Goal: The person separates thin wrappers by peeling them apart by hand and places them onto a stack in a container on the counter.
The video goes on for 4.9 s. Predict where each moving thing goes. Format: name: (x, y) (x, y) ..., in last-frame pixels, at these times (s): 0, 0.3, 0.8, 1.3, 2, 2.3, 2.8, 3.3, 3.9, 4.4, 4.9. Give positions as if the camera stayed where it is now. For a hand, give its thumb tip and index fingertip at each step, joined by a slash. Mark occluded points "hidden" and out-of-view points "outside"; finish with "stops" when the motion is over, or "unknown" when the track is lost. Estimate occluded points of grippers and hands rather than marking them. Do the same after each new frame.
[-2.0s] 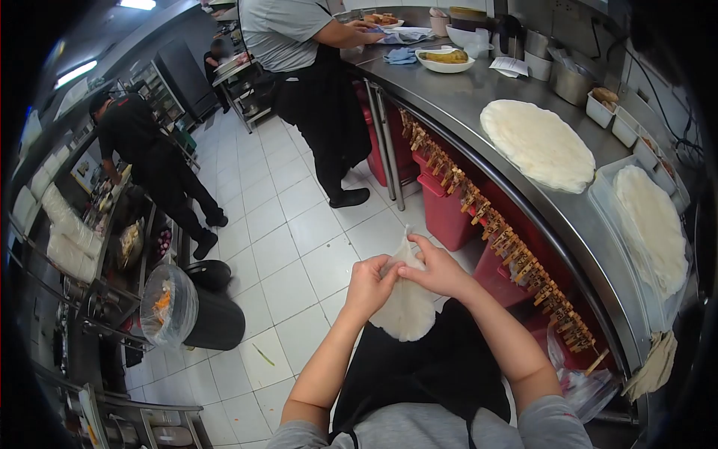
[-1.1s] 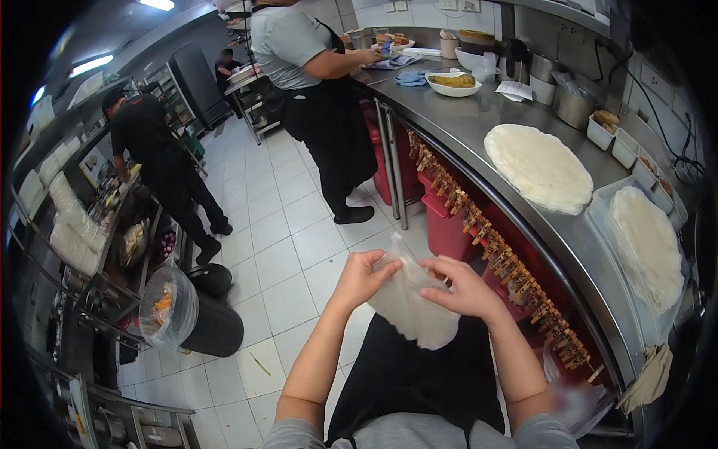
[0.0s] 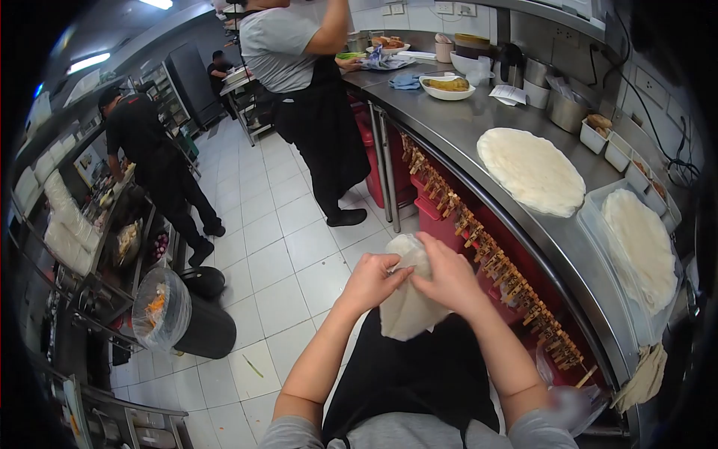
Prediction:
bunch of thin white wrappers: (408, 297) (406, 302) (415, 288) (416, 295) (416, 296) (400, 291) (423, 304) (399, 296) (400, 290) (409, 305) (421, 280)
left hand: (408, 272)/(401, 274) (397, 266)/(388, 265) (383, 261)/(378, 254) (407, 268)/(394, 267) (405, 275)/(390, 275) (385, 272)/(374, 272) (401, 276)/(387, 277) (378, 269)/(368, 271) (375, 257)/(368, 262) (403, 267)/(393, 269) (358, 255)/(356, 256)
right hand: (418, 272)/(424, 231) (413, 264)/(417, 243) (426, 249)/(430, 248) (420, 269)/(427, 252) (419, 279)/(421, 244) (423, 279)/(424, 251) (417, 286)/(412, 262) (418, 281)/(413, 264) (423, 266)/(425, 257) (409, 276)/(413, 266) (418, 272)/(416, 263)

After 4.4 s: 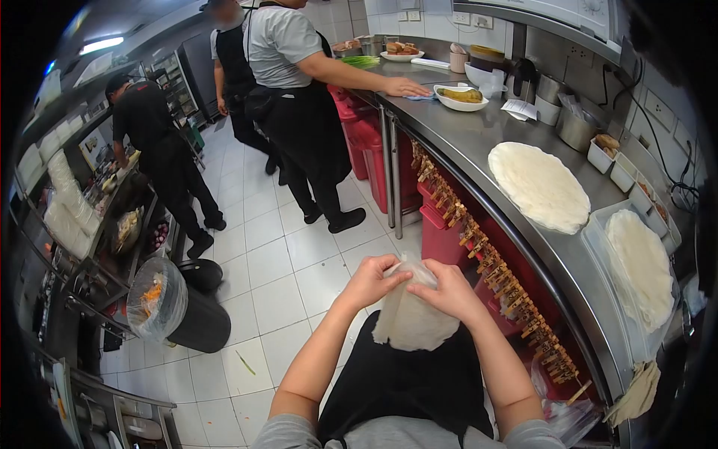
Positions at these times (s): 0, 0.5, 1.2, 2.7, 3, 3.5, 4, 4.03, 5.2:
bunch of thin white wrappers: (413, 312) (427, 287) (422, 320) (419, 321) (422, 322) (418, 323) (408, 321) (402, 324) (374, 333)
thin white round wrapper: hidden (362, 286) (621, 187) (643, 271) (651, 274) (636, 270) stops
left hand: (409, 274)/(399, 275) (364, 259)/(362, 260) (679, 168)/(671, 141) (653, 295)/(650, 290) (666, 298)/(664, 288) (662, 286)/(658, 271) (375, 271)/(372, 256) (364, 276)/(358, 262) (366, 361)/(356, 336)
right hand: (415, 283)/(419, 273) (424, 279)/(423, 271) (440, 324)/(441, 321) (434, 330)/(435, 323) (436, 331)/(438, 326) (435, 330)/(437, 325) (401, 310)/(396, 300) (400, 308)/(392, 299) (371, 362)/(372, 354)

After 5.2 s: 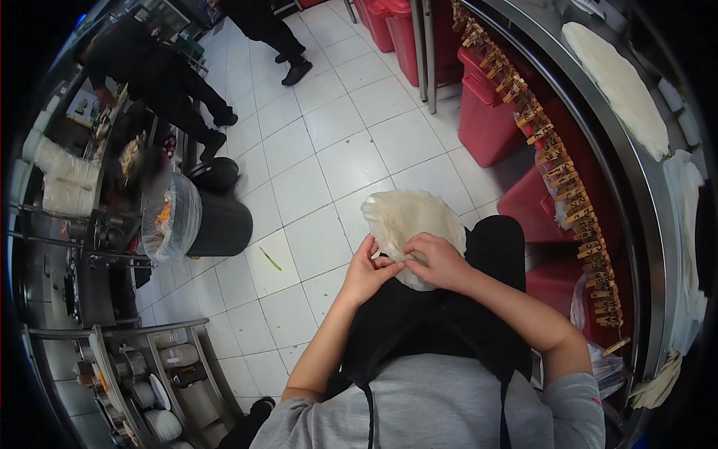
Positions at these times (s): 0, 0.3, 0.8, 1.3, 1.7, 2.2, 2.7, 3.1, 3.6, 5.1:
bunch of thin white wrappers: (413, 227) (413, 226) (423, 231) (429, 214) (428, 224) (442, 199) (452, 200) (450, 203) (440, 183) (430, 214)
left hand: (403, 265)/(390, 231) (398, 256)/(384, 224) (407, 219)/(409, 220) (396, 205)/(396, 215) (446, 184)/(446, 179) (435, 166)/(433, 164) (433, 189)/(440, 178) (412, 173)/(411, 176) (349, 176)/(351, 183) (400, 174)/(416, 169)
right hand: (409, 265)/(410, 254) (419, 245)/(423, 243) (419, 238)/(429, 237) (465, 196)/(475, 208) (442, 190)/(441, 160) (437, 186)/(434, 172) (461, 167)/(467, 149) (480, 157)/(485, 158) (523, 157)/(520, 151) unknown

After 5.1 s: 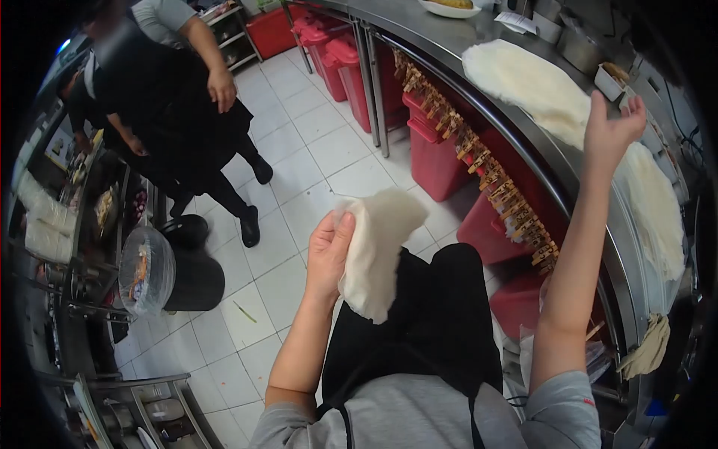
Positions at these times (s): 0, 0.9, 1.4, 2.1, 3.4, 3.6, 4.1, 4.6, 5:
bunch of thin white wrappers: (376, 249) (378, 266) (381, 257) (382, 254) (378, 257) (377, 257) (376, 239) (393, 255) (400, 241)
left hand: (346, 218)/(360, 213) (412, 280)/(408, 281) (395, 268)/(402, 267) (401, 283)/(404, 263) (358, 232)/(354, 235) (387, 244)/(384, 240) (356, 220)/(358, 238) (382, 237)/(376, 232) (356, 229)/(343, 233)
right hand: (599, 93)/(628, 97) (427, 253)/(423, 250) (410, 268)/(406, 266) (405, 269)/(402, 268) (411, 268)/(415, 276) (404, 247)/(414, 217) (389, 248)/(392, 238) (387, 234)/(393, 227) (425, 215)/(422, 216)

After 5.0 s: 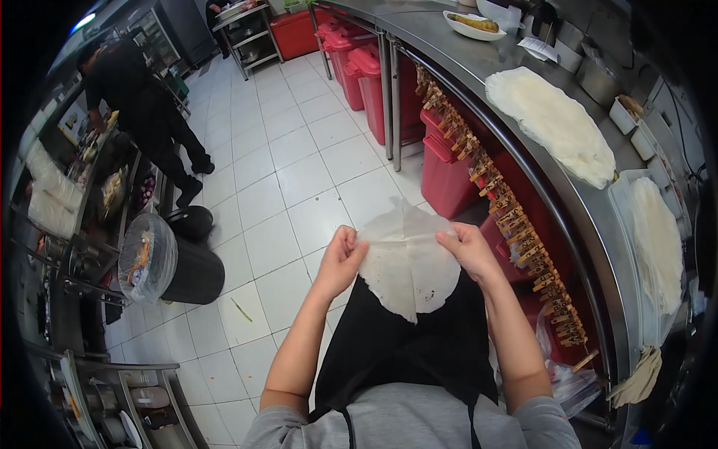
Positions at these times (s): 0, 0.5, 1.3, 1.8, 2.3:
bunch of thin white wrappers: (408, 258) (414, 269) (408, 246) (430, 277) (464, 283)
left hand: (367, 242)/(354, 245) (394, 230)/(391, 230) (342, 219)/(339, 238) (391, 248)/(392, 240) (453, 259)/(433, 265)
right hand: (436, 235)/(432, 235) (424, 253)/(417, 247) (464, 211)/(462, 222) (433, 250)/(439, 252) (456, 263)/(466, 258)

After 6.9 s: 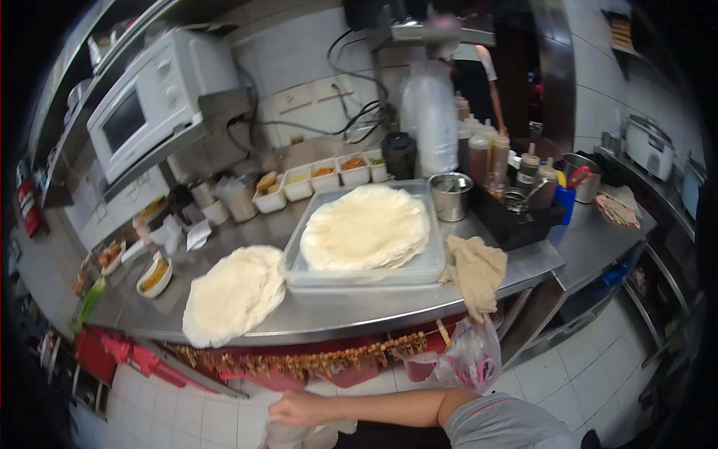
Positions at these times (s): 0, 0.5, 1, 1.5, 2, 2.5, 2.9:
bunch of thin white wrappers: (305, 432) (280, 431) (279, 437) outside outside outside outside
thin white round wrapper: hidden (289, 412) (289, 408) (294, 394) (291, 216) (360, 228) (352, 230)
left hand: (263, 448)/(263, 447) outside/(255, 448) outside outside outside outside (253, 438)/(260, 442)
right hand: (273, 421)/(285, 418) (272, 370)/(280, 380) (275, 355)/(280, 365) (254, 360)/(267, 366) (297, 157)/(301, 172) (375, 198)/(375, 177) (344, 247)/(351, 218)

